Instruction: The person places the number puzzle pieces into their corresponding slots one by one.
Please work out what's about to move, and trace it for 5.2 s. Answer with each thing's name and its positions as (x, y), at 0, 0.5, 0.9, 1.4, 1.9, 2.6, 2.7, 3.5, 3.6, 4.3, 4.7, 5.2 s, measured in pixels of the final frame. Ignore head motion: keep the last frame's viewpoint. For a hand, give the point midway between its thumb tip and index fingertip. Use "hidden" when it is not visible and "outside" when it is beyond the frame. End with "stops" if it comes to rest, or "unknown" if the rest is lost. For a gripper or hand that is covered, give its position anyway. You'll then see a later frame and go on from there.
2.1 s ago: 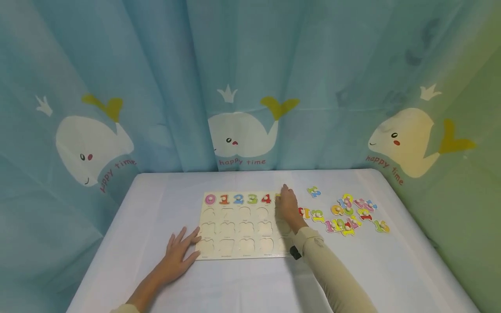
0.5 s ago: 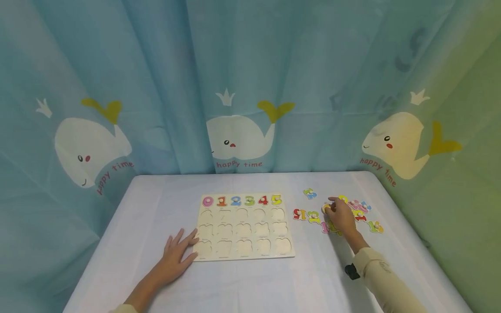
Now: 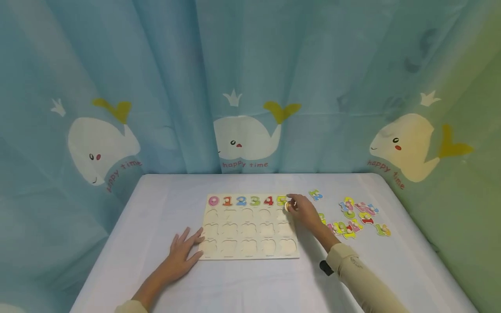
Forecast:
orange number 6 piece: (289, 207) (240, 218) (218, 216) (211, 214) stops
pink number 7 piece: (363, 207) (363, 207) (363, 207) (363, 207) (363, 207) (363, 207) (363, 207) hidden hidden (353, 200) (318, 199) (265, 206)
right hand: (288, 203) (239, 216) (217, 213) (209, 212) (210, 211) (258, 200) (271, 199) (358, 205) (359, 207) (352, 197) (315, 194) (265, 203)

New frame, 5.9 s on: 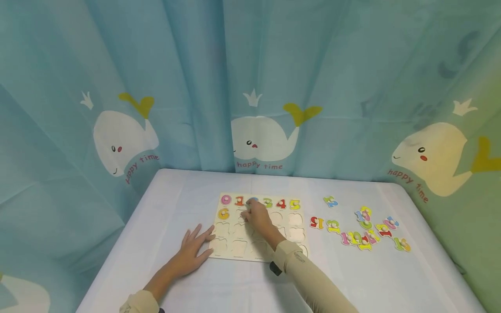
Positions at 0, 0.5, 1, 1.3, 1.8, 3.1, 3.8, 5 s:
yellow number 8 piece: (366, 210) (366, 210) (366, 210) (366, 210) (366, 210) (366, 210) (366, 210) (371, 198)
right hand: (244, 208) (240, 209) (240, 210) (240, 210) (240, 211) (324, 207) (367, 211) (373, 195)

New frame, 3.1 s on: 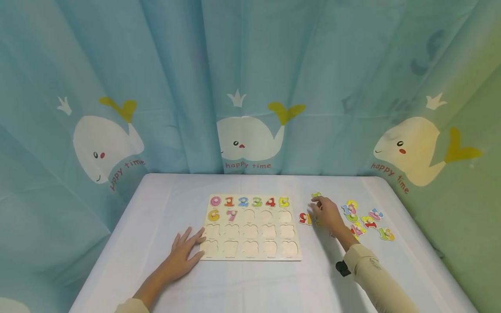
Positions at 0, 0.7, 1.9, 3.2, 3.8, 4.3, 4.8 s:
yellow number 8 piece: (352, 204) (352, 204) (356, 192) (257, 216) (248, 215) stops
right hand: (312, 203) (353, 205) (358, 189) (255, 212) (245, 212) (246, 212) (261, 212)

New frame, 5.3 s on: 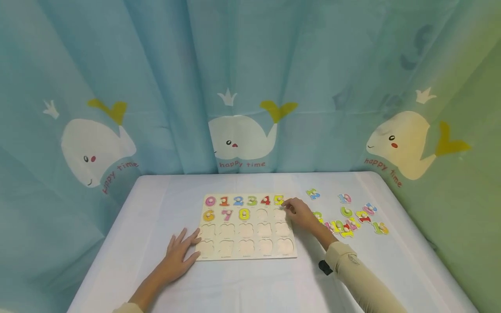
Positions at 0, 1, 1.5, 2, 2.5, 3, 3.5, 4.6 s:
green number 9 piece: (347, 212) (347, 212) (335, 209) (297, 207) (261, 212) stops

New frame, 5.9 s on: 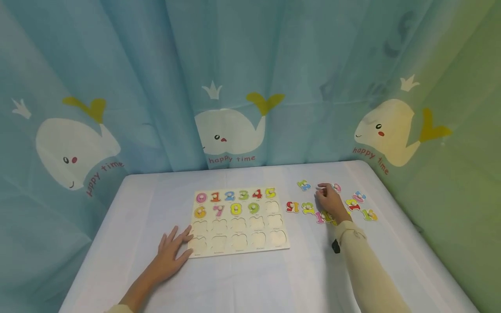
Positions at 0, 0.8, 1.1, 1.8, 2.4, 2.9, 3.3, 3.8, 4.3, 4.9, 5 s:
blue and pink number 10 piece: (337, 188) (336, 188) (335, 188) (318, 189) (273, 206) stops
right hand: (319, 190) (326, 186) (340, 186) (319, 184) (273, 201) (269, 204) (272, 203) (312, 199) (335, 216) (338, 212) (333, 210)

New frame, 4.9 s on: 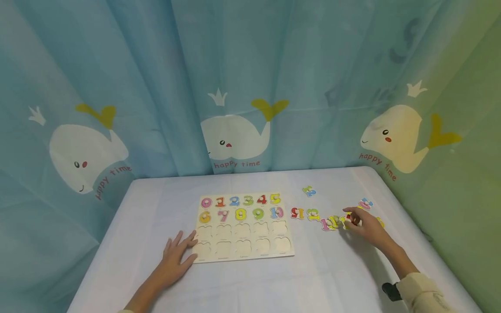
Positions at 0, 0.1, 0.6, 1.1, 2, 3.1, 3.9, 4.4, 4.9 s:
yellow and red number 11 piece: (347, 218) (343, 218) (276, 225) (224, 234) (204, 233) stops
right hand: (344, 218) (338, 216) (274, 222) (223, 225) (205, 225) (207, 219) (288, 191) (318, 195) (355, 207)

